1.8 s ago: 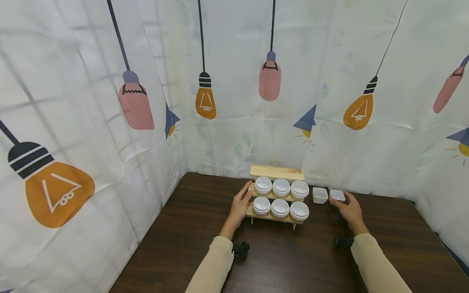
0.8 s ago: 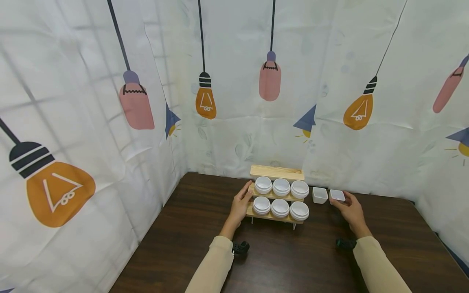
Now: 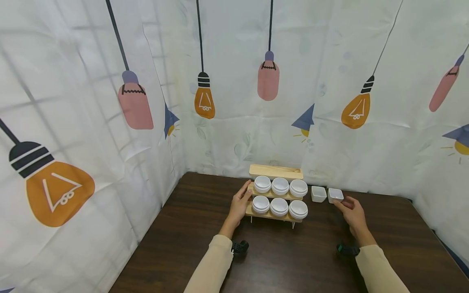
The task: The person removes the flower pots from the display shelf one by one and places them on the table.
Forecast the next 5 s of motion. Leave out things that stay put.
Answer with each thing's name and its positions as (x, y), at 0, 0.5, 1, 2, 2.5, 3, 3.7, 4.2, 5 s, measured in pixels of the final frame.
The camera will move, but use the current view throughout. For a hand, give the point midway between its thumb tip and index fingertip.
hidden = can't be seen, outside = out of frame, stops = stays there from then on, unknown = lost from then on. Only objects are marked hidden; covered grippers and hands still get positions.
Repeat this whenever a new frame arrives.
right hand: (339, 200) (340, 202) (328, 195) (304, 188) (299, 187) (295, 188) stops

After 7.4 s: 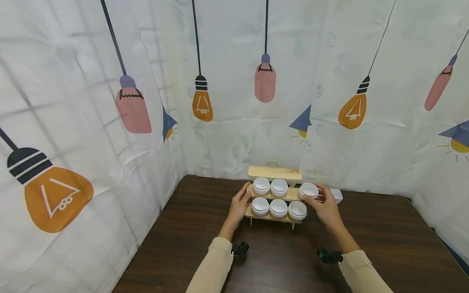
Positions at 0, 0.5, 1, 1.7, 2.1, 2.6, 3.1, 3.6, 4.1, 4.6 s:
round white flower pot: (309, 191) (311, 192) (316, 195) (319, 200) (320, 202) stops
right hand: (304, 191) (306, 192) (310, 195) (314, 200) (315, 202) (316, 204) stops

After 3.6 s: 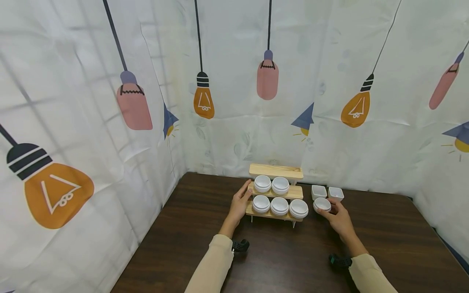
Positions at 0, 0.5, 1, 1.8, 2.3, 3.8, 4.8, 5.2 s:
right hand: (316, 207) (316, 207) (317, 206) (316, 206) (317, 206) (329, 202) (293, 184) (286, 185)

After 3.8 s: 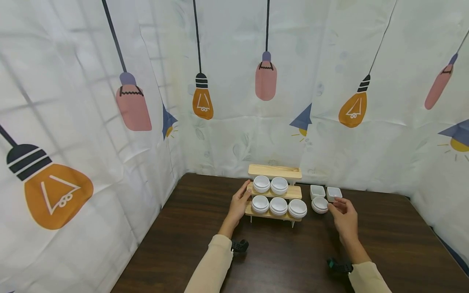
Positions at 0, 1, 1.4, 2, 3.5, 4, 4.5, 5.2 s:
right hand: (327, 202) (291, 184) (285, 185) (276, 185) stops

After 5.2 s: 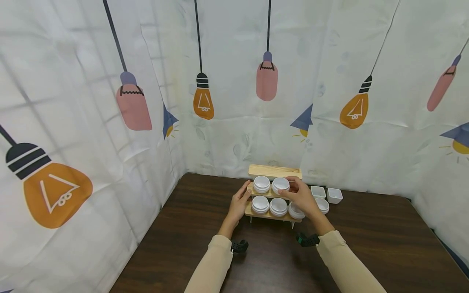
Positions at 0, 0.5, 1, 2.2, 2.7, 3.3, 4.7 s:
round white flower pot: (281, 186) (284, 185) (292, 186) (304, 190) (310, 193) (319, 197) (334, 204)
right hand: (276, 185) (279, 185) (287, 186) (299, 191) (305, 194) (315, 197) (331, 204)

